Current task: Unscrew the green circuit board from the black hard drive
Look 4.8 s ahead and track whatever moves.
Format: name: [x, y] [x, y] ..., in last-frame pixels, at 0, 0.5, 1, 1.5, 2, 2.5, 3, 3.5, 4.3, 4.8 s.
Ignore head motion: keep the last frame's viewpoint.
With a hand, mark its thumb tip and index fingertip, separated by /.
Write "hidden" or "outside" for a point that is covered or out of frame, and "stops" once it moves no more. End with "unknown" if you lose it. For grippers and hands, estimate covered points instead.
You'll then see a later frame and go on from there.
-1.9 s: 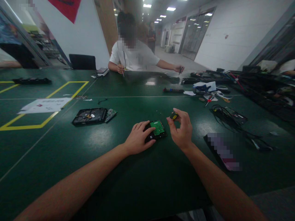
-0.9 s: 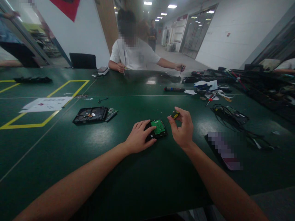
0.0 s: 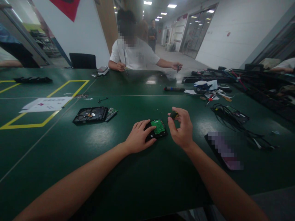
black and yellow screwdriver: [173, 116] [172, 116] [172, 115] [171, 116] [171, 115] [173, 115] [174, 123] [197, 134] [192, 130] [184, 122]
left hand: [154, 139]/[156, 127] [154, 140]/[156, 127] [154, 140]/[156, 127] [154, 139]/[156, 127] [154, 140]/[156, 127] [154, 139]/[156, 127] [155, 139]/[155, 122] [155, 128]/[157, 116] [160, 109]/[159, 106] [162, 110]/[160, 109]
right hand: [171, 119]/[172, 107] [169, 119]/[172, 109] [170, 118]/[172, 108] [170, 120]/[172, 109] [171, 120]/[172, 109] [171, 119]/[173, 109] [170, 124]/[170, 120] [193, 130]/[196, 129] [188, 126]/[189, 124] [181, 122]/[179, 118]

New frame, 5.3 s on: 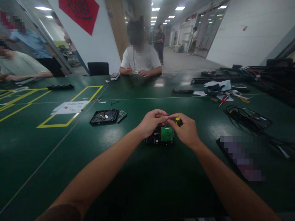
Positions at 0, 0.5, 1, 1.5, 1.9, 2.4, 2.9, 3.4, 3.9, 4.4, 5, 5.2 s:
black hard drive with green circuit board: [160, 136] [160, 136] [161, 136] [156, 138] [152, 136] [152, 137] [156, 138] [156, 139] [155, 138] stops
black and yellow screwdriver: [179, 122] [175, 124] [184, 122] [183, 125] [180, 127] [176, 128] [175, 133] [174, 131] [174, 131] [174, 132] [173, 132] [170, 133]
left hand: [169, 117]/[166, 115] [166, 119]/[163, 118] [167, 152]/[163, 125] [152, 152]/[158, 126] [146, 147]/[148, 123] [150, 152]/[141, 128] [156, 158]/[156, 128] [160, 155]/[163, 139] [159, 153]/[163, 142] [159, 153]/[163, 142] [157, 150]/[161, 140] [157, 150]/[161, 140]
right hand: [169, 120]/[168, 119] [167, 121]/[165, 122] [176, 122]/[177, 123] [174, 128]/[176, 127] [170, 129]/[172, 128] [166, 131]/[168, 130] [167, 137]/[168, 137] [165, 134]/[167, 135] [165, 133]/[166, 135] [165, 134]/[166, 136] [165, 133]/[165, 135] [163, 133]/[162, 135]

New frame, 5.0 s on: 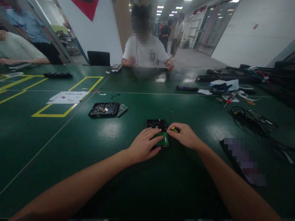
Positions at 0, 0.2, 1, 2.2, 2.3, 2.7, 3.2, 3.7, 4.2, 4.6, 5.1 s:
black and yellow screwdriver: [177, 130] [173, 131] [169, 132] [168, 133] stops
right hand: [168, 130]/[168, 132] [166, 131]/[165, 132] [164, 130]/[163, 132] stops

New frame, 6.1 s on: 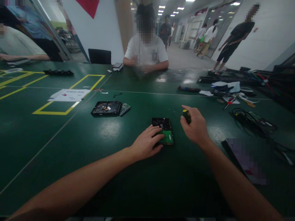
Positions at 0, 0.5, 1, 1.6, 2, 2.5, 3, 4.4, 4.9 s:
black and yellow screwdriver: [187, 117] [183, 111] [187, 111] [181, 114] stops
right hand: [183, 116]/[181, 106] [180, 111]/[182, 103] [183, 115]/[191, 103] [176, 119]/[183, 106] [176, 119]/[184, 106] [176, 118]/[184, 106] [176, 119]/[182, 106] stops

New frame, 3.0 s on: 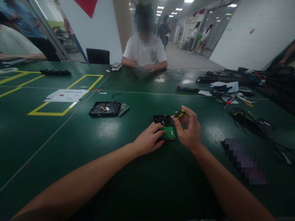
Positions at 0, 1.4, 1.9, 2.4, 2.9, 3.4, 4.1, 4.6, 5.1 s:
black and yellow screwdriver: [180, 115] [179, 115] [179, 115] [177, 116] [176, 117] [176, 114] [174, 111] [172, 113] [173, 113]
right hand: [175, 120]/[181, 106] [177, 119]/[180, 104] [177, 120]/[181, 105] [176, 121]/[177, 106] [175, 121]/[173, 109] [175, 117]/[174, 106] [170, 110]/[168, 109] [172, 115]/[168, 114] [170, 114]/[170, 113]

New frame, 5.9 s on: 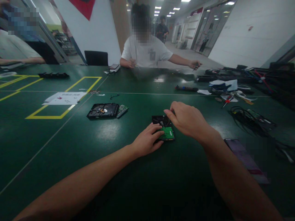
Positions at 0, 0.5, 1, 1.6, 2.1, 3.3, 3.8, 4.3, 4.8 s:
right hand: [167, 110]/[172, 113] [167, 116]/[167, 116] [169, 115]/[170, 113] [168, 118]/[167, 117] [169, 116]/[169, 113] [172, 118]/[170, 117] [170, 116]/[171, 115] [172, 118]/[170, 116] [170, 116]/[169, 113]

